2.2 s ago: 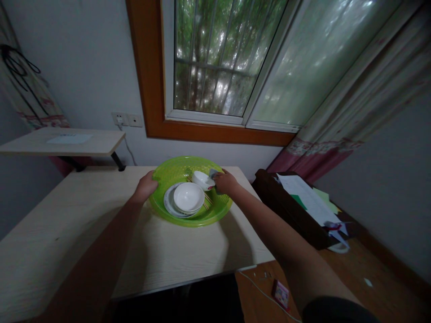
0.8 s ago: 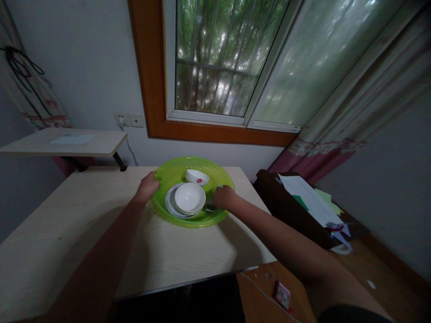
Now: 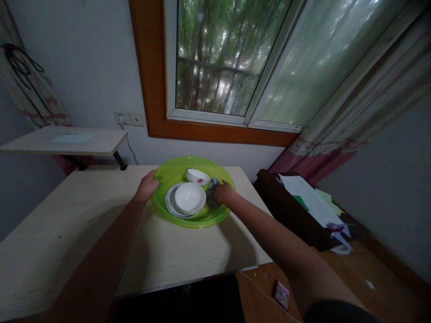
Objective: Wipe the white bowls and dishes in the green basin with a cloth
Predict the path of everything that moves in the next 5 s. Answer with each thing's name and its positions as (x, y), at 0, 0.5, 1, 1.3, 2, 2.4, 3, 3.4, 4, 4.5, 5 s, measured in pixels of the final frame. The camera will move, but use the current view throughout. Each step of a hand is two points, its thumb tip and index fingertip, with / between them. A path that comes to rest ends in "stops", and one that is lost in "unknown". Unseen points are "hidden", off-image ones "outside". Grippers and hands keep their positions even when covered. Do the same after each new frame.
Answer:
grey cloth: (212, 194) (223, 202) (216, 183) (216, 205) (219, 187) (207, 214) (207, 215) (207, 215) (220, 191) (213, 212) (218, 198)
right hand: (215, 198)/(213, 197) (220, 195)/(227, 198) (222, 185)/(215, 185) (218, 201)/(221, 199) (225, 191)/(220, 189) (214, 215)/(221, 215) unknown

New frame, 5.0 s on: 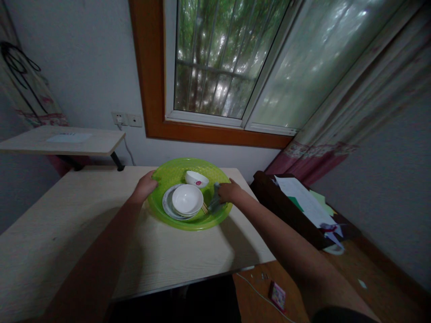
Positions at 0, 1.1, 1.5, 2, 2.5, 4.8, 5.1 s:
grey cloth: (215, 199) (214, 186) (218, 206) (214, 188) (216, 202) hidden (220, 203)
right hand: (221, 203)/(219, 199) (220, 188)/(214, 185) (221, 201)/(220, 197) (220, 193)/(214, 186) (218, 193)/(220, 194) unknown

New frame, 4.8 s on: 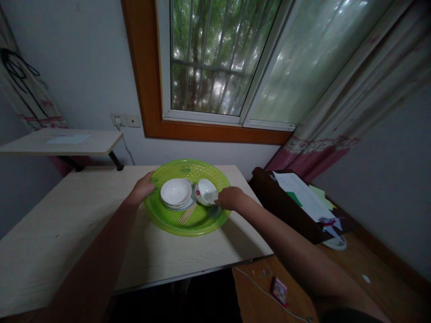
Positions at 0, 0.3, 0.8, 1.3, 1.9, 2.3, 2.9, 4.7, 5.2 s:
grey cloth: hidden (217, 199) (216, 183) (217, 200) (216, 190) stops

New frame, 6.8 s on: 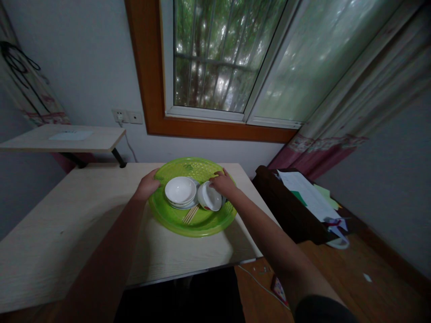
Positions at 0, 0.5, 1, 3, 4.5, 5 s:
grey cloth: (223, 197) (223, 197) (223, 197) (216, 195) (204, 176) (205, 181)
white bowl with red mark: (210, 196) (212, 192) (188, 176) (182, 187) stops
right hand: (211, 186)/(210, 183) (211, 181)/(212, 183) (198, 171)/(198, 175) (216, 202)/(216, 205) (206, 186)/(203, 186) (209, 185)/(208, 186)

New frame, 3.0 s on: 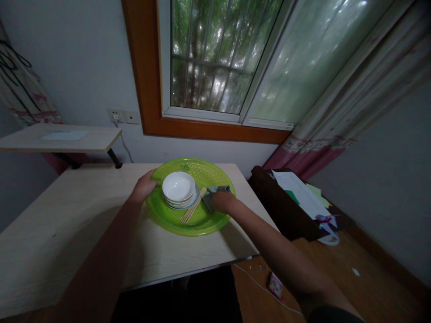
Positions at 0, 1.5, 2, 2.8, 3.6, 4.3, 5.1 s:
grey cloth: (213, 196) (201, 176) (202, 182) (205, 182) (201, 180) (200, 179) (207, 172)
right hand: (213, 202)/(213, 205) (203, 187)/(200, 186) (206, 186)/(205, 187) (208, 186)/(208, 188) (206, 186)/(206, 188) (206, 185)/(205, 186) (209, 181)/(209, 182)

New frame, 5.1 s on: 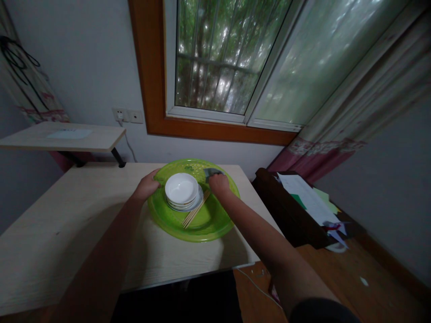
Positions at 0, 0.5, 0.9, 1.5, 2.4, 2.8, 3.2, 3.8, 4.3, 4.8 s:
grey cloth: (211, 174) (202, 175) (206, 182) (206, 175) (201, 177) (205, 182) (201, 179) (201, 179) (203, 183) (204, 188)
right hand: (212, 182)/(212, 183) (204, 182)/(200, 179) (206, 187)/(206, 187) (207, 183)/(207, 183) (204, 186)/(203, 186) (207, 187)/(207, 188) (203, 187)/(201, 187) (203, 188)/(201, 187) (206, 191)/(205, 190) (206, 190)/(207, 191)

